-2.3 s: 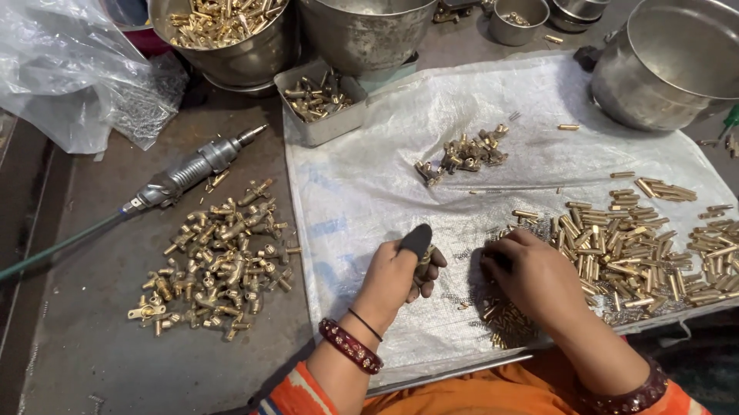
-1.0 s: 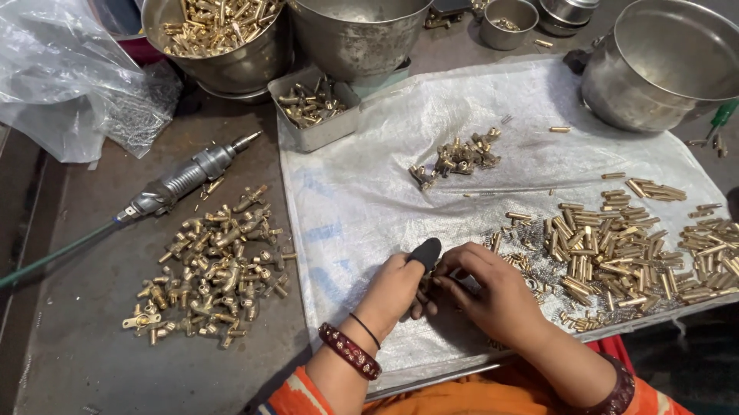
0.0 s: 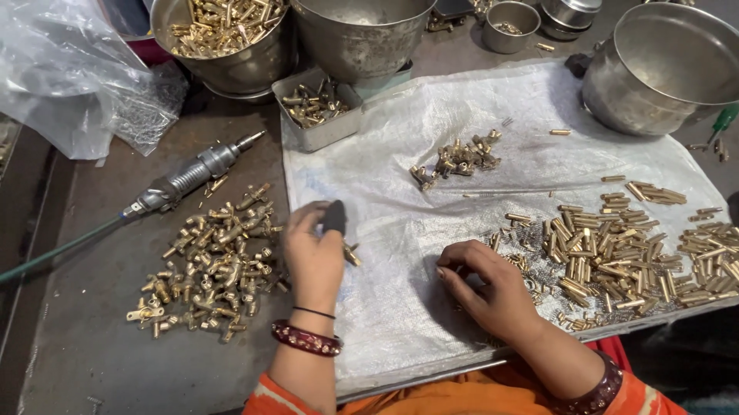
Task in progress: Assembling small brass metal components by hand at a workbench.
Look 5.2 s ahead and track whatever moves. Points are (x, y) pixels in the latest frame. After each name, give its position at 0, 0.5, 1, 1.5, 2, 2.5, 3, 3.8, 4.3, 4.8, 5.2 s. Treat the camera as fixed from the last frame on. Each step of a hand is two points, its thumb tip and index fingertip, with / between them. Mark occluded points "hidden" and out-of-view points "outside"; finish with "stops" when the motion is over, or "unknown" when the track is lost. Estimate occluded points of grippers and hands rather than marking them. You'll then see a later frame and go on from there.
small heap of brass fittings: (458, 159) (458, 159) (436, 169) (432, 243) (432, 234) stops
brass valve fitting: hidden hidden hidden hidden hidden hidden (406, 263) (413, 261) (421, 267) (422, 272) (429, 274)
left hand: (340, 226)/(341, 216) (372, 249)/(362, 229) (354, 263)/(360, 234) (341, 268)/(340, 236) (405, 270)/(402, 246) (420, 268)/(430, 251) (415, 274)/(417, 237) (439, 273)/(432, 250) (425, 282)/(428, 260) (428, 284)/(420, 260) (422, 294)/(436, 262)
right hand: (444, 275)/(444, 262) (457, 222)/(455, 199) (425, 161)/(439, 146) (435, 214)/(427, 213) (489, 222)/(486, 201) (473, 227)/(478, 209) (503, 227)/(499, 207) (498, 218)/(494, 202) (493, 218)/(498, 204) (653, 181)/(664, 169) (460, 269)/(457, 253)

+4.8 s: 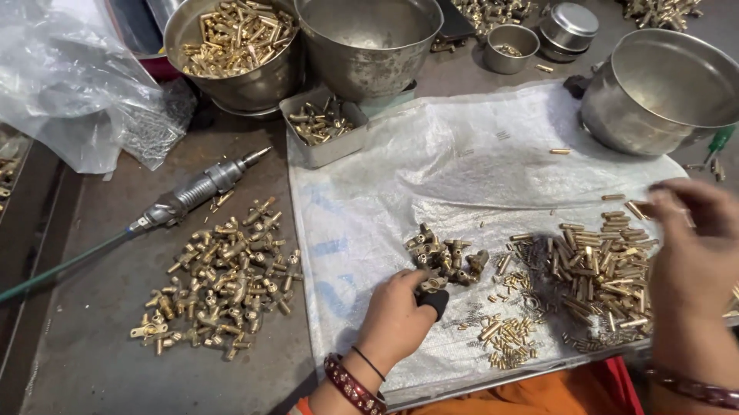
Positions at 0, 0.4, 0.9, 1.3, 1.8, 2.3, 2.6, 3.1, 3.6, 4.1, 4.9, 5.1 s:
brass valve fitting: (432, 285) (439, 287) (429, 274) (432, 279) (445, 291) (442, 293) (451, 295) (427, 286) (423, 284) (423, 289) (416, 277) hidden
left hand: (438, 297)/(430, 273) (433, 307)/(446, 275) (438, 297)/(445, 269) (436, 292)/(437, 269) (442, 310)/(449, 278) (440, 312)/(455, 291) (461, 314)/(468, 307) (429, 279)/(449, 278) (421, 260)/(439, 286) (415, 269)/(435, 278) (407, 264)/(425, 274) (419, 277)/(440, 264)
right hand: (659, 196)/(671, 185) (471, 282)/(468, 267) (503, 235)/(496, 217) (519, 244)/(524, 229) (477, 276)/(463, 269) (462, 288)/(462, 272) (468, 284)/(455, 277) (505, 294)/(499, 276) (492, 298)/(490, 276) (443, 287)/(443, 272) (477, 243)/(468, 225) (476, 240)/(471, 223)

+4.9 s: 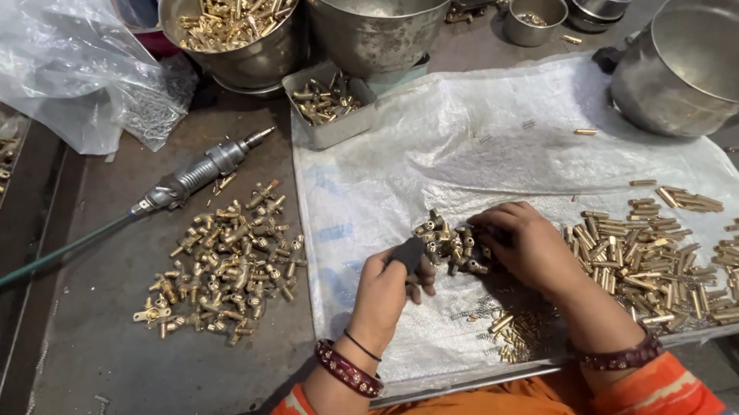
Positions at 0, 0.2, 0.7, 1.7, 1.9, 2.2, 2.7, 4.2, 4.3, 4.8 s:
brass valve fitting: (478, 231) (473, 233) (408, 261) (447, 295) (446, 295) (444, 294) (423, 265) (444, 279) (446, 283) (451, 292)
brass pin: hidden hidden hidden hidden hidden hidden hidden (469, 271) (473, 272) (461, 285)
left hand: (407, 260)/(426, 271) (420, 274)/(443, 260) (422, 278)/(434, 255) (444, 318)/(459, 295) (445, 313)/(457, 296) (444, 314)/(456, 286) (423, 288)/(434, 256) (436, 307)/(448, 272) (438, 308)/(448, 275) (441, 314)/(459, 288)
right hand: (483, 238)/(475, 218) (482, 235)/(478, 217) (477, 317)/(462, 292) (472, 297)/(472, 278) (471, 303)/(467, 285) (470, 302)/(466, 287) (531, 274)/(515, 247) (481, 286)/(472, 272) (490, 276)/(480, 258) (471, 291)/(471, 273)

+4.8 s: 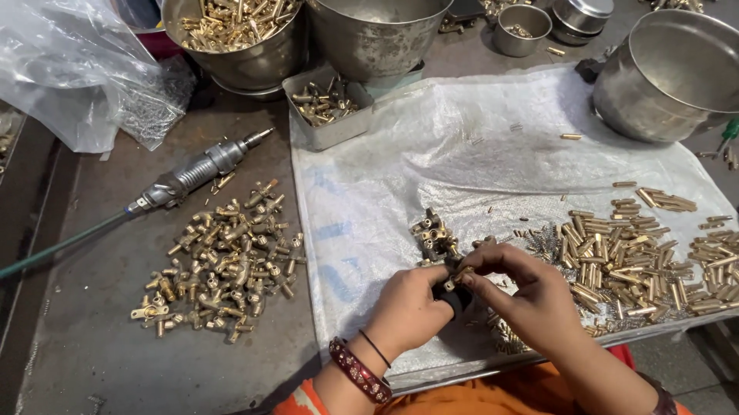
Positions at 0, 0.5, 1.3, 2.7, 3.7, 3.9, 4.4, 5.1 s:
brass valve fitting: (451, 284) (449, 302) (425, 272) (423, 283) hidden hidden hidden hidden
left hand: (442, 304)/(458, 280) (452, 311)/(470, 297) (433, 256)/(444, 267) (420, 257)/(438, 273) (454, 290)/(439, 265) (446, 301)/(452, 273) (438, 302)/(454, 278) (449, 293)/(447, 272)
right hand: (471, 281)/(471, 265) (479, 285)/(469, 271) (505, 222)/(501, 209) (442, 281)/(446, 266) (516, 248)/(515, 230) (503, 246)/(506, 232) (461, 283)/(462, 272) (564, 213)/(577, 206)

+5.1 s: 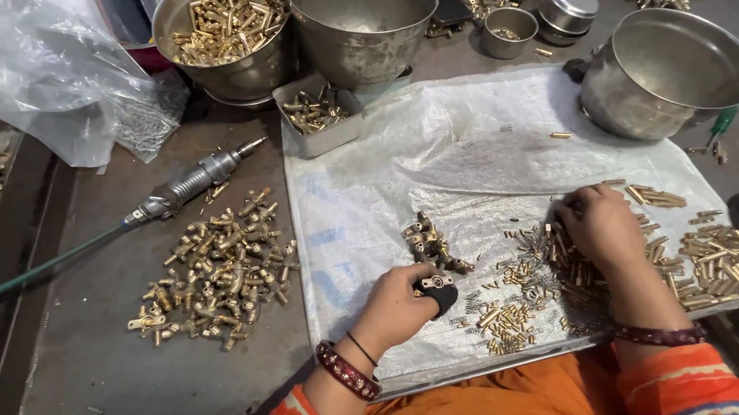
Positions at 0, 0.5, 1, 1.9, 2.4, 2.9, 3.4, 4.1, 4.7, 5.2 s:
brass valve fitting: (435, 282) (433, 281) (437, 283) (413, 275) (414, 285) (417, 281) hidden hidden hidden hidden
brass valve fitting: hidden hidden hidden hidden hidden hidden hidden (441, 270) (415, 286) (424, 292)
left hand: (440, 297)/(439, 276) (434, 299)/(439, 275) (439, 307)/(453, 286) (411, 248)/(431, 279) (410, 263)/(427, 274) (413, 265)/(427, 272) (249, 253)/(222, 233) (422, 307)/(422, 275) (418, 306)/(422, 280) (418, 315)/(424, 288)
right hand: (556, 213)/(569, 206) (460, 269)/(449, 260) (451, 281)/(452, 271) (476, 261)/(475, 248) (434, 285)/(434, 268) (443, 278)/(446, 258) (447, 283)/(445, 261) (464, 271)/(462, 253) (468, 335)/(454, 315) (457, 307)/(451, 288)

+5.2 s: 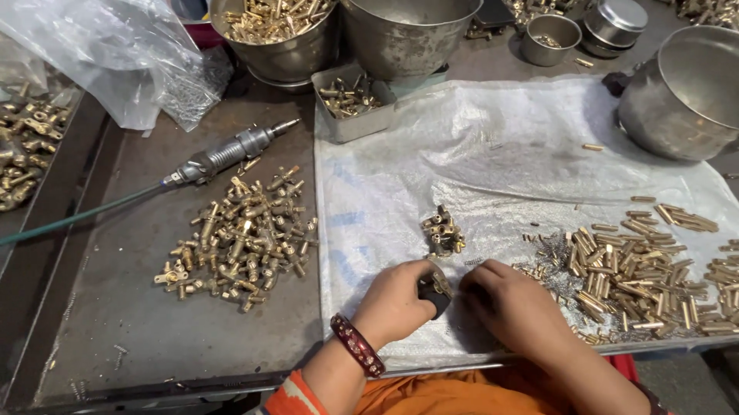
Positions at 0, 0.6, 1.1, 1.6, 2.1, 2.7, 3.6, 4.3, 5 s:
brass valve fitting: (438, 281) (428, 268) (443, 296) (432, 272) (438, 281) (443, 285) (415, 285) (412, 282) (417, 287)
brass pin: hidden hidden hidden hidden (594, 212) (452, 274) hidden hidden hidden
left hand: (429, 303)/(438, 278) (422, 287)/(428, 261) (440, 312)/(445, 296) (430, 294)/(440, 267) (435, 301)/(448, 276) (431, 307)/(448, 286) (425, 254)/(432, 286) (413, 256)/(429, 284) (415, 264)/(431, 279)
right hand: (469, 301)/(465, 282) (461, 330)/(453, 307) (459, 296)/(460, 287) (544, 229)/(544, 209) (592, 215)/(601, 211) (463, 271)/(463, 266) (491, 306)/(477, 287) (467, 312)/(468, 291) (433, 288)/(437, 275)

